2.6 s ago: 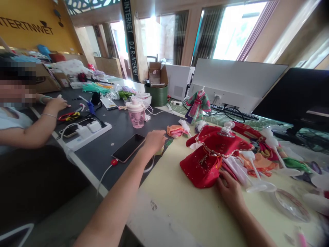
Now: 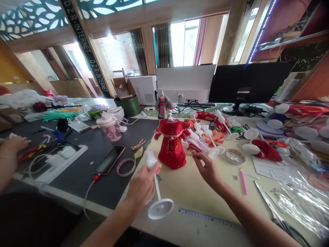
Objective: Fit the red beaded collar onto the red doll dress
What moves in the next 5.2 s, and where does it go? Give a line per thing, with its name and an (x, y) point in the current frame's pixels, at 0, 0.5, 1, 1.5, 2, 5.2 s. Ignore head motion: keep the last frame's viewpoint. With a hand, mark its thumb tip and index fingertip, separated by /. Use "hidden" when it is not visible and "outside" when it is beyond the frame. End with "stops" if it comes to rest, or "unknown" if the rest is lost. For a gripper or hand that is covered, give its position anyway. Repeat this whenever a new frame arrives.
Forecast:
red beaded doll dress on stand: (172, 143) (172, 143) (172, 143) (173, 141) (163, 125) (160, 113)
white plastic mini mannequin: (155, 175) (166, 173) (173, 168) stops
pink doll top: (150, 152) (166, 175) (162, 182) stops
orange doll skirt with red trim: (151, 194) (162, 193) (151, 191) stops
left hand: (147, 177)/(158, 163) (160, 179)/(166, 165) (166, 150)/(161, 140) (174, 147)/(172, 140) (165, 130)/(162, 126) (158, 118)/(158, 115)
right hand: (195, 157)/(192, 158) (180, 201)/(175, 189) (191, 178)/(186, 175) stops

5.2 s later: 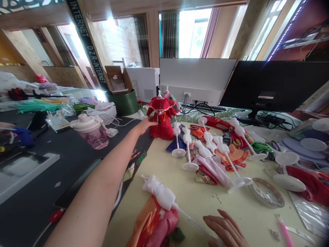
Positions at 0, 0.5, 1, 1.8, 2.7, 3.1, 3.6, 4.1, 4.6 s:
white plastic mini mannequin: (176, 206) (176, 206) (176, 206) (180, 204) (219, 175) (178, 159) (174, 150) stops
pink doll top: (164, 230) (164, 230) (164, 230) (164, 230) (164, 230) (164, 230) (161, 238) (147, 232) (141, 216)
orange doll skirt with red trim: (145, 225) (145, 225) (145, 225) (145, 225) (145, 225) (145, 225) (141, 238) (133, 222) (129, 204)
small green fabric strip: (177, 235) (177, 235) (177, 235) (177, 235) (177, 235) (177, 235) (177, 235) (157, 246) (156, 230)
left hand: (159, 124)/(159, 118) (153, 127)/(153, 125) (147, 129)/(146, 128) (163, 175)/(165, 168) (161, 180)/(163, 177) (157, 195)/(157, 197) (160, 232)/(161, 216) (144, 222)/(150, 206) (136, 202)/(138, 195)

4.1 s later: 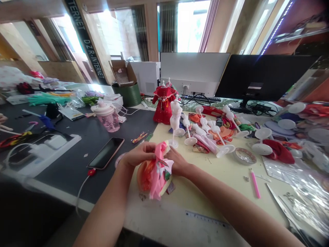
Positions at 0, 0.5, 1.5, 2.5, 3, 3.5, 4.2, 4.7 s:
pink doll top: (160, 172) (155, 164) (162, 162) (217, 165) (231, 172) (228, 172) (219, 167) (211, 169)
orange doll skirt with red trim: (147, 176) (143, 165) (150, 165) (189, 169) (195, 180) (195, 175) (184, 165) (185, 168)
small green fabric strip: (167, 176) (166, 168) (171, 165) (219, 190) (235, 195) (235, 194) (221, 187) (217, 181)
patterned fabric band: (170, 187) (169, 187) (170, 187) (191, 183) hidden hidden hidden hidden
left hand: (159, 158)/(161, 156) (153, 150)/(153, 149) (159, 148)/(159, 147) (176, 137)/(173, 138) (159, 135)/(157, 133) (212, 203)/(212, 186) (215, 192)/(208, 181) (202, 165)/(204, 168)

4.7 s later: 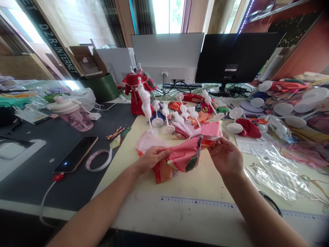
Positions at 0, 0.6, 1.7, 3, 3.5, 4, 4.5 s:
pink doll top: (185, 154) (192, 153) (178, 168) (177, 172) (168, 158) (174, 149) (181, 162)
orange doll skirt with red trim: (159, 156) (159, 153) (154, 145) stops
small green fabric strip: (191, 164) (200, 171) (191, 168) hidden (188, 161) (204, 140) (202, 144)
left hand: (172, 151)/(177, 153) (179, 158)/(178, 146) (177, 152)/(179, 149) (176, 153)/(177, 157) (152, 129)/(147, 137) (139, 125)/(137, 129) (145, 147)/(146, 146)
right hand: (220, 138)/(222, 138) (210, 141)/(208, 140) (185, 153)/(185, 160) (183, 163)/(179, 167) (184, 165)/(181, 165) (210, 142)/(205, 142) (211, 145)/(207, 147)

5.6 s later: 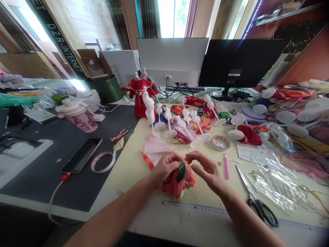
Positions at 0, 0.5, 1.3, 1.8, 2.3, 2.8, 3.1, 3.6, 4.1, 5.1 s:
pink doll top: (176, 182) (177, 181) (139, 170) (110, 160) (117, 157) (128, 163) (119, 174) (119, 174) (119, 174) (141, 150)
orange doll skirt with red trim: (157, 152) (157, 152) (157, 152) (171, 172) (201, 192) (199, 192) (195, 200) (187, 191) (182, 182) (193, 189)
small green fabric strip: (181, 172) (191, 174) (173, 190) (195, 184) (230, 182) (219, 184) (197, 185) (163, 162) (127, 134) (127, 137)
left hand: (184, 163)/(182, 164) (183, 163)/(181, 164) (143, 133)/(143, 133) (103, 128)/(104, 127) (117, 134)/(116, 134) (136, 134)/(136, 140) (168, 165)/(170, 162) (162, 163)/(163, 163) (123, 134)/(120, 127) (144, 153)/(142, 142)
right hand: (192, 164)/(187, 158) (193, 167)/(192, 168) (173, 179)/(172, 183) (198, 176)/(199, 181) (229, 175)/(227, 174) (219, 177)/(217, 176) (198, 178)/(199, 182) (187, 177)/(187, 179) (187, 174)/(188, 178) (201, 165)/(198, 163)

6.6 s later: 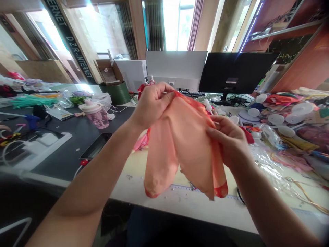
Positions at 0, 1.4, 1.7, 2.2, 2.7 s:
orange doll skirt with red trim: (184, 144) (151, 161) (155, 160) (163, 163) (167, 164)
patterned fabric band: (193, 186) (191, 174) (202, 166) (153, 130) (153, 130)
left hand: (176, 94)/(177, 96) (168, 146)/(166, 152) (180, 160)/(179, 165) (190, 187)/(192, 190) unknown
right hand: (206, 128)/(205, 120) (195, 172)/(192, 166) (201, 162)/(197, 164) (161, 133)/(160, 129) (192, 170)/(188, 155)

